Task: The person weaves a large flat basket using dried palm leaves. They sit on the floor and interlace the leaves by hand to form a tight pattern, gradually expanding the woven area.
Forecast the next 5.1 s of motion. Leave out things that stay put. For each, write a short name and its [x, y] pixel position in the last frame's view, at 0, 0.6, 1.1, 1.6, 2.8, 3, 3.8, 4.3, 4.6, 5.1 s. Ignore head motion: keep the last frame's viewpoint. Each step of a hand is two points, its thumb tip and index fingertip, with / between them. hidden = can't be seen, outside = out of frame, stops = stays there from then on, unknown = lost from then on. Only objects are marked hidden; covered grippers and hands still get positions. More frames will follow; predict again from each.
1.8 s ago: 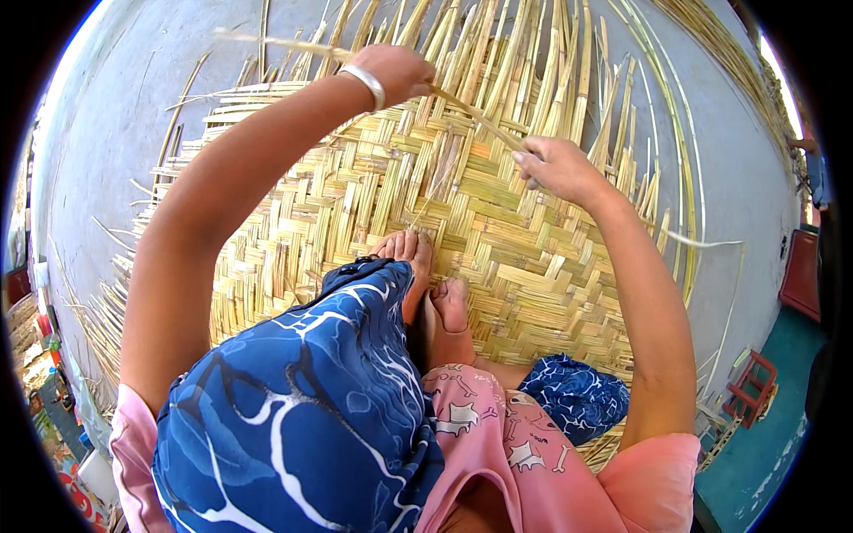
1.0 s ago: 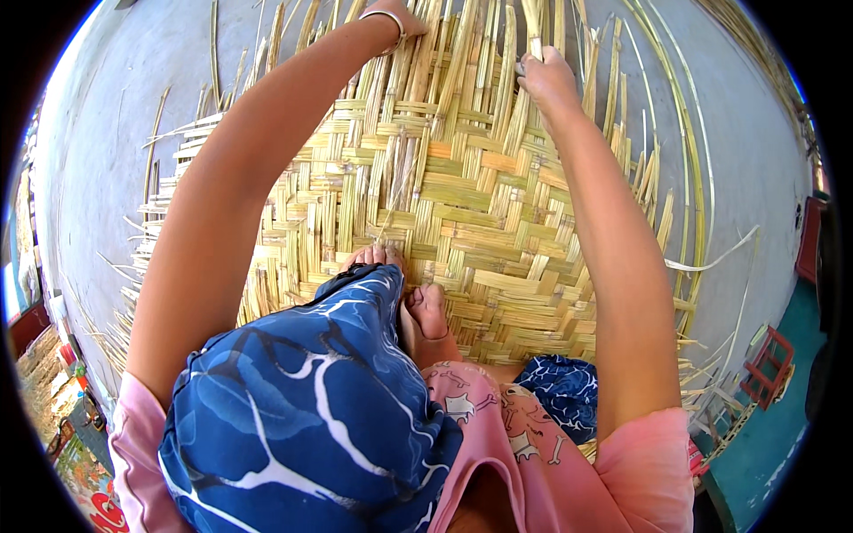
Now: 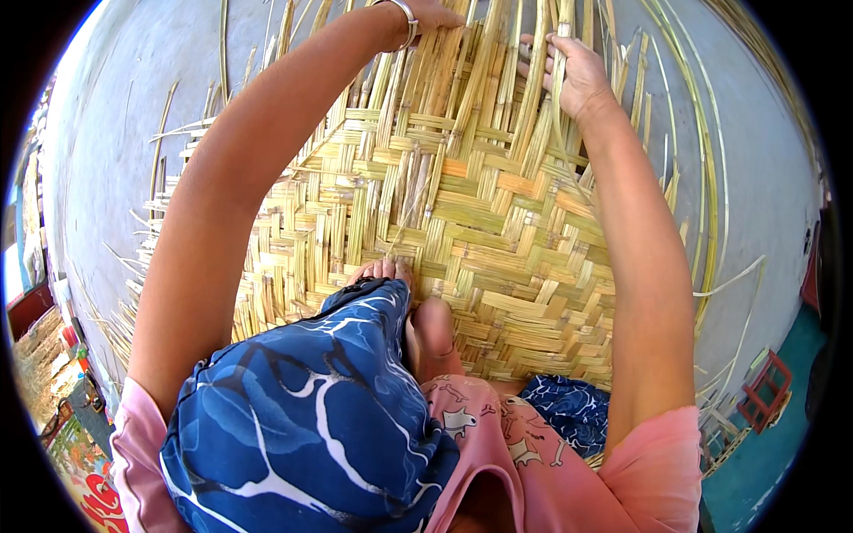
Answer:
long thin palm leaf strip: [562, 37] [555, 77] [554, 83] [548, 86] [500, 77] [486, 120] [486, 107] [483, 91] [490, 106] [488, 100]
left hand: [468, 23]/[450, 35] [491, 38]/[479, 43] [495, 62]/[471, 51] [471, 52]/[468, 47] [364, 29]/[375, 25] [355, 88]/[361, 84] [410, 90]/[388, 84] [393, 82]/[368, 77] [398, 83]/[376, 81] [405, 81]/[372, 83]
right hand: [554, 38]/[542, 36] [550, 58]/[529, 56] [547, 66]/[519, 65] [544, 70]/[521, 69] [556, 119]/[554, 115] [546, 132]/[551, 130] [555, 126]/[565, 131] [557, 126]/[570, 127] [550, 121]/[560, 122] [551, 121]/[559, 122]

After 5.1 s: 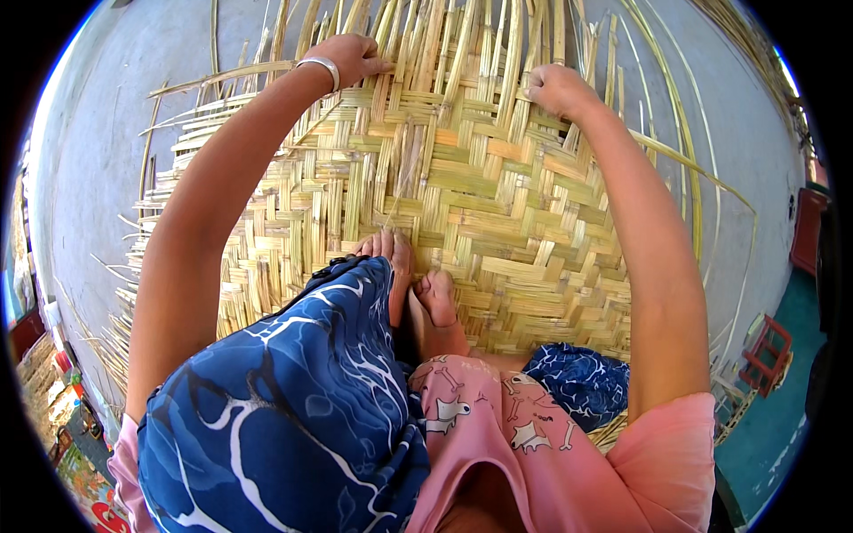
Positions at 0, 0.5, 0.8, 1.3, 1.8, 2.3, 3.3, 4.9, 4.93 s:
long thin palm leaf strip: [469, 81] [470, 107] [466, 102] [488, 100] stops
wide flattened palm leaf strip: hidden hidden hidden hidden hidden hidden [271, 58] [603, 182] [610, 191]
left hand: [391, 65]/[360, 69] [387, 83]/[364, 83] [397, 92]/[389, 82] [449, 104]/[445, 104] [442, 113]/[435, 97] [433, 112]/[435, 104] [428, 101]/[423, 99] [547, 291]/[581, 291] [544, 313]/[578, 308]
right hand: [530, 94]/[537, 96] [529, 114]/[537, 115] [522, 104]/[528, 100] [450, 77]/[460, 79] [459, 71]/[464, 71] [578, 232]/[582, 218] [572, 259]/[580, 241] [584, 241]/[564, 219] [592, 231]/[566, 212]

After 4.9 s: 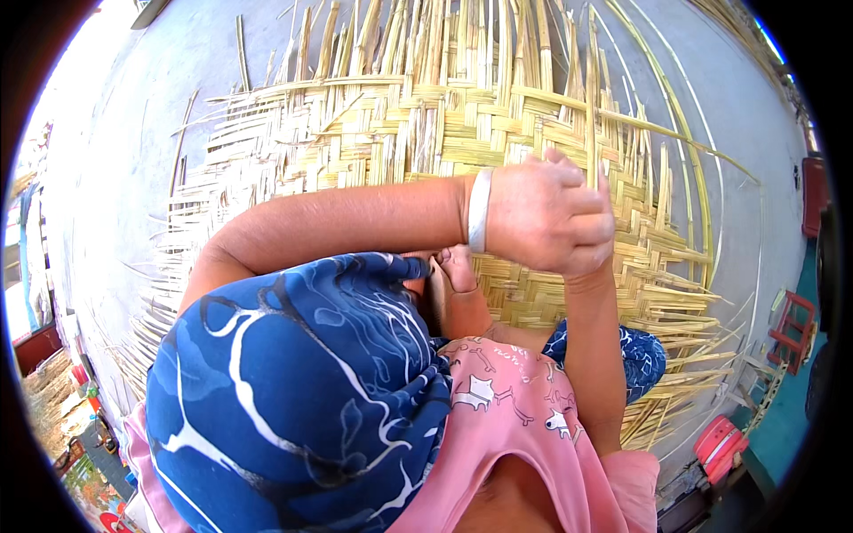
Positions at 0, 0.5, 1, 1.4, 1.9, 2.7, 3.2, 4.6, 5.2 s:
wide flattened palm leaf strip: [592, 117] [603, 144] [533, 171] [544, 188] [563, 181] [577, 170] [565, 157] [413, 107] [406, 106]
left hand: [558, 241]/[589, 229] [487, 211]/[485, 203] [488, 231]/[483, 234] [483, 233]/[478, 237] [484, 233]/[476, 246] [462, 274]/[454, 278] [439, 280]/[437, 280] [428, 221]/[431, 222] [422, 217]/[423, 221]
right hand: [593, 173]/[565, 157] [563, 161]/[548, 161] [522, 193]/[519, 193] [525, 205]/[521, 205] [507, 204]/[503, 204] [561, 168]/[565, 169] [588, 122]/[588, 120] [494, 126]/[501, 120] [476, 117]/[501, 116]

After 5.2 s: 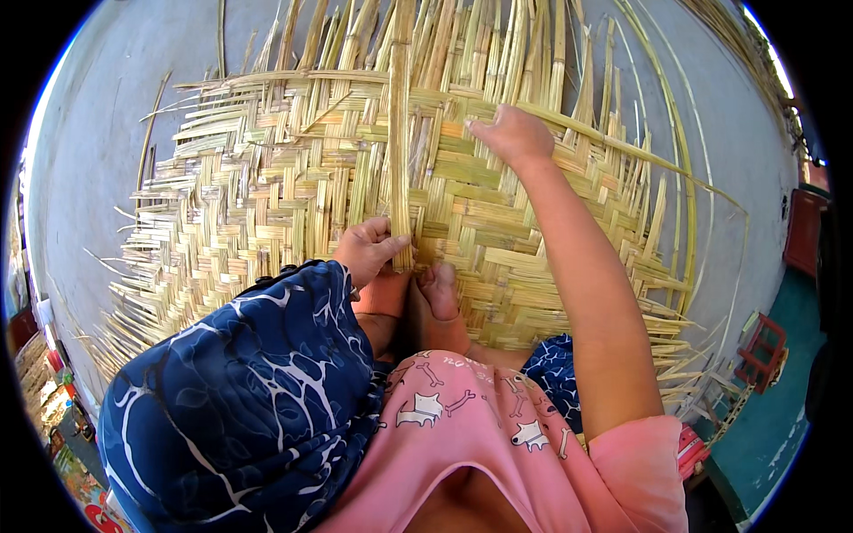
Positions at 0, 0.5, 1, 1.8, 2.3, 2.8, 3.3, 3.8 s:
wide flattened palm leaf strip: [400, 109] [392, 108] [395, 108] [407, 109] [389, 98] [524, 69] [545, 44] [540, 39]
left hand: [407, 235]/[407, 237] [403, 235]/[407, 235] [404, 236]/[408, 235] [406, 234]/[411, 231] [394, 226]/[400, 227] [454, 184]/[449, 195] [452, 135]/[447, 137] [439, 135]/[446, 120]
right hand: [474, 128]/[501, 129] [478, 126]/[498, 126] [467, 115]/[487, 117] [480, 110]/[491, 113] [482, 75]/[490, 72] [460, 148]/[448, 151] [472, 102]/[475, 111] [463, 91]/[493, 108]

